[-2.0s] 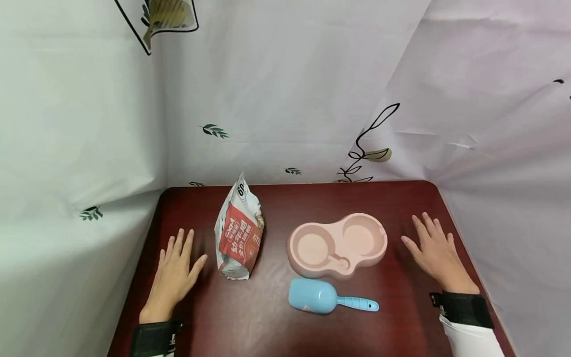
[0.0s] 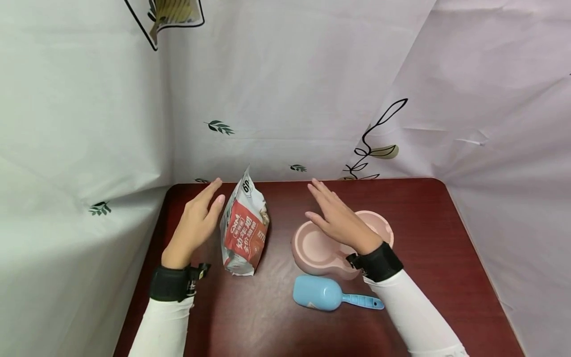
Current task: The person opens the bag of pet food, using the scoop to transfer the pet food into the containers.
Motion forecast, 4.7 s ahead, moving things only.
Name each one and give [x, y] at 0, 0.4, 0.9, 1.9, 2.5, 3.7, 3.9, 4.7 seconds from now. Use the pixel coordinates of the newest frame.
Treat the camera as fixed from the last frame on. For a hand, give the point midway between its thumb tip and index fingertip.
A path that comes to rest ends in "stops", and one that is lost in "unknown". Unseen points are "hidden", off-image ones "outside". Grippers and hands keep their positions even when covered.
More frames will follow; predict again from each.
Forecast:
red and white pet food bag: [244, 228] [244, 228] [244, 228] [245, 228] [249, 237] [251, 242] stops
left hand: [222, 189] [226, 176] [241, 173] [246, 177] [255, 187] [262, 195] [256, 196] [254, 195]
right hand: [309, 200] [293, 196] [267, 189] [252, 186] [258, 194] [262, 196] stops

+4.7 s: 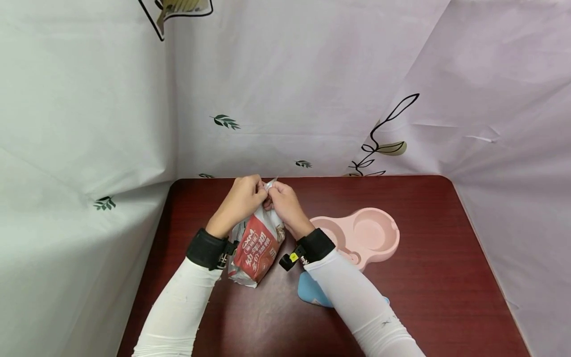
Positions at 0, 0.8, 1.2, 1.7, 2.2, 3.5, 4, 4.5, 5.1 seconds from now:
left hand: [260, 192] [261, 193] [261, 193] [260, 192] [266, 198] [258, 202] [250, 202] [244, 201] [235, 203]
right hand: [270, 193] [271, 193] [269, 195] [269, 195] [277, 201] [274, 218] [285, 222] [297, 224] [311, 225]

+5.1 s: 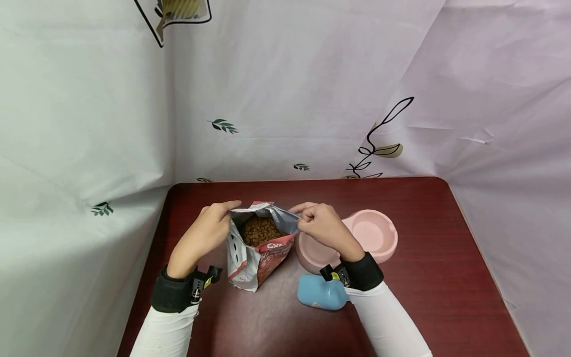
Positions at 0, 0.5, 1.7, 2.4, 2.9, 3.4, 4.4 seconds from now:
red and white pet food bag: [260, 243] [261, 244] [247, 230] [231, 212] [237, 216] [240, 220] [241, 221]
left hand: [234, 207] [240, 211] [233, 199] [225, 186] [244, 198] [250, 205] [253, 205]
right hand: [309, 228] [299, 225] [271, 223] [255, 212] [269, 218] [283, 221] [329, 218]

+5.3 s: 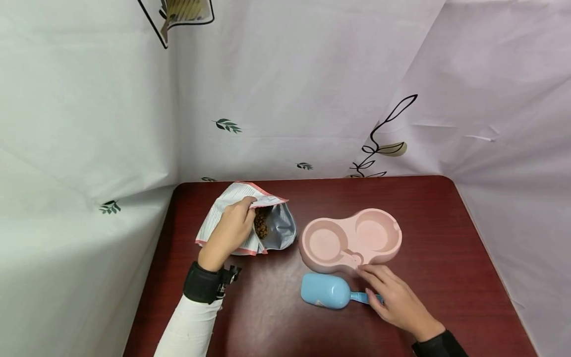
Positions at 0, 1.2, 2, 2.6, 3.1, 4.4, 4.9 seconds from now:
blue plastic scoop: [337, 293] [335, 297] [332, 292] [332, 293] [330, 293] [330, 252] [311, 244]
right hand: [365, 283] [356, 305] [353, 301] [353, 302] [347, 310] [351, 273] [335, 256]

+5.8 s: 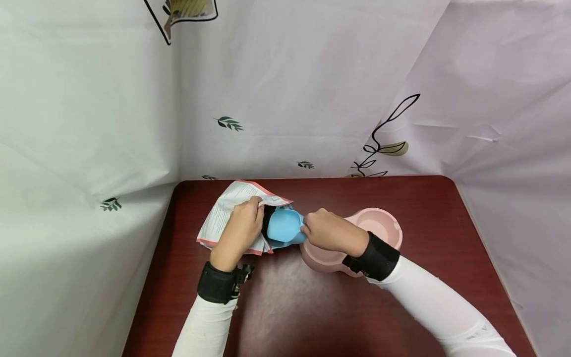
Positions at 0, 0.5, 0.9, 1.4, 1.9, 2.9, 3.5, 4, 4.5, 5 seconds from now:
blue plastic scoop: [293, 226] [282, 228] [280, 227] [277, 228] [276, 227] [283, 228] [304, 226] [348, 235] [349, 241] [350, 243]
right hand: [309, 233] [294, 236] [291, 235] [287, 236] [290, 236] [297, 239] [325, 240] [369, 249] stops

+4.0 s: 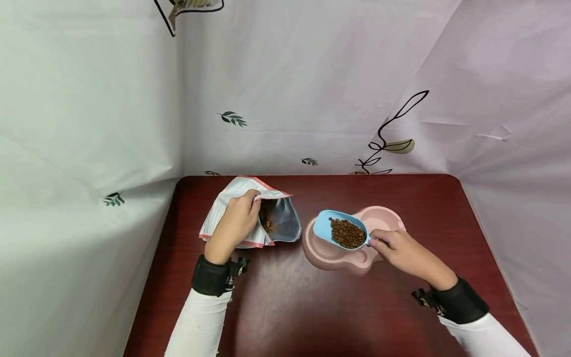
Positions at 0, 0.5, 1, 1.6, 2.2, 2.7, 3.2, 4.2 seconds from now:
blue plastic scoop: [352, 234] [354, 240] [354, 241] [355, 236] [355, 231] [336, 230] [309, 228] [282, 225]
right hand: [374, 248] [377, 250] [376, 250] [376, 247] [377, 246] [357, 243] [326, 237] [293, 231]

